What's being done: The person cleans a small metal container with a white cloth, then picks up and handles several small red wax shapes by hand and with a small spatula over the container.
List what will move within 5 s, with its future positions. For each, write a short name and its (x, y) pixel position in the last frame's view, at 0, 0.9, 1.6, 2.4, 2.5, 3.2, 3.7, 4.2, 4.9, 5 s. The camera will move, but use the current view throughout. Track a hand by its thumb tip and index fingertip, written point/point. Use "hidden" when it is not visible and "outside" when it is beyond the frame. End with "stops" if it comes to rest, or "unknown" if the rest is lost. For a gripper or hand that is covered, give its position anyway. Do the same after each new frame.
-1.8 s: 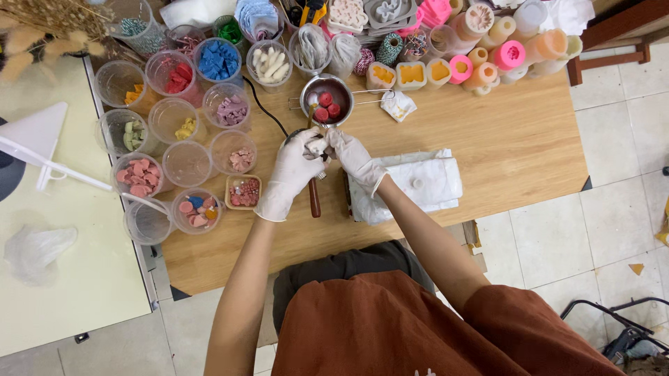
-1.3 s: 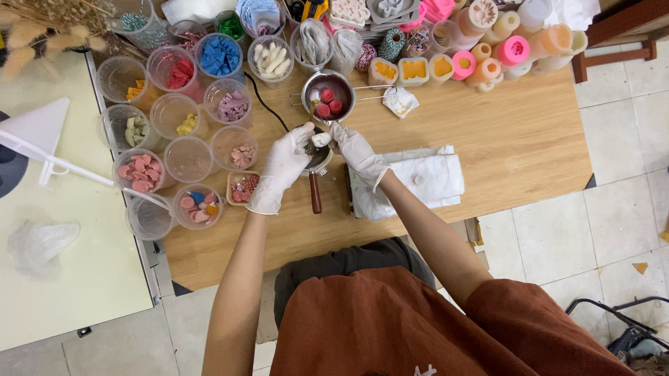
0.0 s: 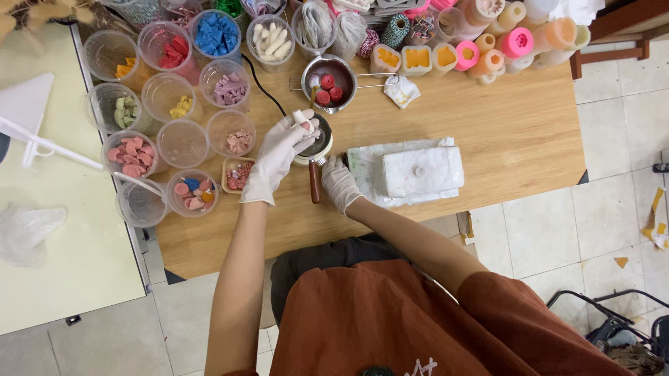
white wax piece: (303, 118) (299, 119) (288, 115) (307, 119) (307, 121) (303, 122) stops
left hand: (304, 125)/(309, 115) (300, 124)/(303, 112) (286, 117)/(293, 108) (282, 101)/(309, 110) (281, 102)/(309, 111) (274, 106)/(305, 111) (276, 104)/(304, 111) (270, 104)/(305, 111) stops
right hand: (333, 175)/(330, 159) (333, 184)/(333, 181) (315, 133)/(315, 130) (312, 114)/(311, 104) (323, 112)/(324, 110) (333, 181)/(333, 179) (331, 187)/(333, 185) (326, 131)/(323, 128) (346, 137)/(350, 131) (342, 149)/(347, 138)

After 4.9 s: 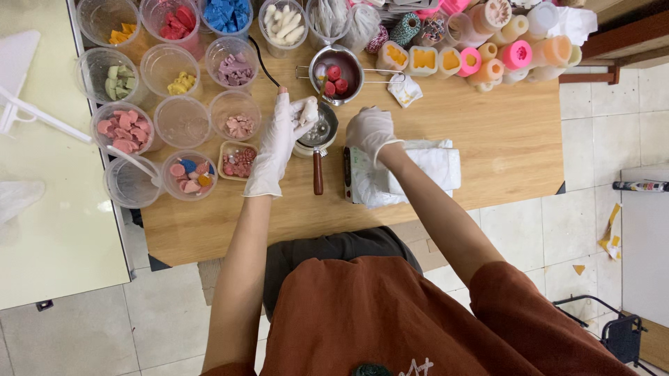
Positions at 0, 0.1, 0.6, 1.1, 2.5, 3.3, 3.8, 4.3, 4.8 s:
white wax piece: (308, 111) (310, 111) (308, 108) (308, 112) (318, 118) (315, 122) (316, 107) (318, 109) (318, 96)
left hand: (279, 91)/(314, 101) (276, 91)/(313, 100) (266, 91)/(308, 101) (268, 92)/(300, 99) (326, 131)/(314, 105) (323, 136)/(315, 111) (323, 120)/(312, 98) (329, 123)/(313, 96) (327, 108)/(313, 83)
right hand: (349, 134)/(353, 129) (343, 146)/(349, 136) (346, 126)/(349, 126) (310, 106)/(314, 100) (343, 122)/(332, 139) (384, 127)/(369, 133) (394, 70)/(380, 76) outside outside

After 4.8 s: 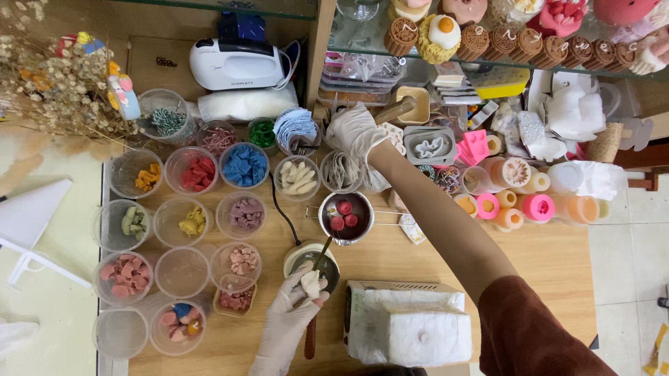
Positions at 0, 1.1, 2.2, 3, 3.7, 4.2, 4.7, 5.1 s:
white wax piece: (311, 283) (310, 284) (307, 298) (315, 307) (313, 304) (312, 307) (309, 300) (311, 305)
small pink spatula: hidden hidden (369, 242) (331, 320) (326, 329) (326, 323) (322, 317) (324, 318)
left hand: (319, 299)/(309, 266) (319, 301)/(310, 265) (313, 319)/(307, 284) (323, 326)/(317, 290) (319, 323)/(315, 290) (316, 327)/(316, 298) (315, 313)/(312, 285) (314, 320)/(313, 290)
right hand: (338, 141)/(334, 137) (327, 130)/(333, 131) (381, 234)/(368, 238) (343, 329)/(340, 321) (336, 333)/(334, 327) (334, 329)/(330, 322) stops

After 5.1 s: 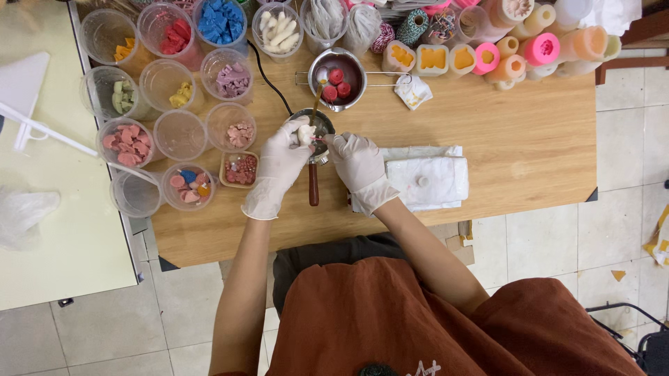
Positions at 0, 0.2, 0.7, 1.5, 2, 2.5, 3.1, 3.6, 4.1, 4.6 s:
small pink spatula: (320, 139) (320, 138) (316, 138) (315, 123) (304, 124) (298, 101) (307, 86) (321, 110) (328, 125) (313, 129)
left hand: (312, 148)/(306, 119) (310, 147)/(307, 119) (306, 145)/(306, 119) (298, 121)/(295, 105) (286, 122)/(287, 118) (287, 104)/(286, 102) (293, 88)/(294, 84) (311, 97)/(311, 96) (311, 122)/(316, 107) (303, 123)/(302, 115)
right hand: (331, 146)/(329, 139) (331, 144)/(328, 138) (328, 143)/(327, 141) (326, 123)/(325, 117) (315, 122)/(315, 117) (311, 99)/(310, 88) (314, 88)/(314, 76) (335, 110)/(333, 102) (337, 125)/(341, 121) (319, 130)/(327, 131)

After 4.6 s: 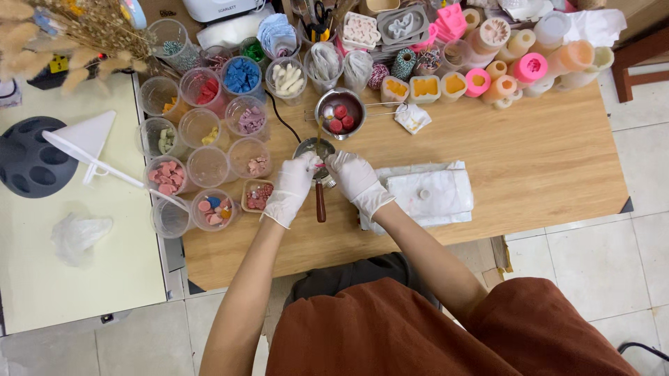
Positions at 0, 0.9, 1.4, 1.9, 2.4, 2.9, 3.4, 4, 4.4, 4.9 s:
white wax piece: (316, 162) (317, 159) (318, 155) (312, 158) (311, 159) (312, 158) (318, 157) (315, 153) (312, 148) (320, 154)
small pink spatula: (323, 165) (324, 167) (327, 163) (328, 161) (328, 157) (328, 159) (332, 155) (330, 153) (330, 148) (338, 149)
left hand: (315, 161)/(315, 156) (319, 158)/(318, 163) (319, 155)/(317, 161) (310, 153)/(314, 145) (314, 164)/(315, 149) (315, 161)/(315, 149) (320, 163)/(321, 147) (310, 154)/(315, 145) (302, 143)/(312, 144) (309, 151)/(317, 150)
right hand: (328, 166)/(335, 166) (326, 166)/(327, 164) (328, 165)/(330, 161) (336, 164)/(339, 161) (335, 162)/(338, 156) (336, 161)/(337, 155) (337, 157)/(340, 152) (338, 155)/(339, 149) (340, 153)/(340, 147) (345, 152)/(349, 152)

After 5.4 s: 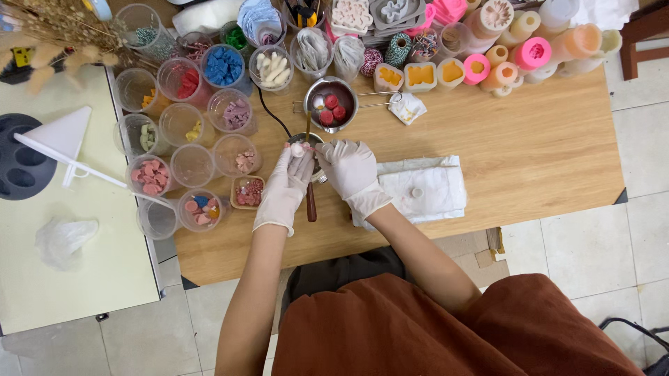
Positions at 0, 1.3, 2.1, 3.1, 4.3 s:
white wax piece: (297, 149) (300, 147) (268, 155) (261, 153) (298, 152)
small pink spatula: (311, 148) (321, 158) (338, 164) (315, 151) (311, 155)
left hand: (287, 147)/(294, 145) (286, 144)/(301, 142) (256, 155)/(268, 149) (248, 154)/(259, 148) (286, 151)/(293, 147)
right hand: (319, 153)/(322, 149) (333, 161)/(333, 159) (350, 166)/(347, 170) (331, 160)/(329, 154) (320, 160)/(324, 157)

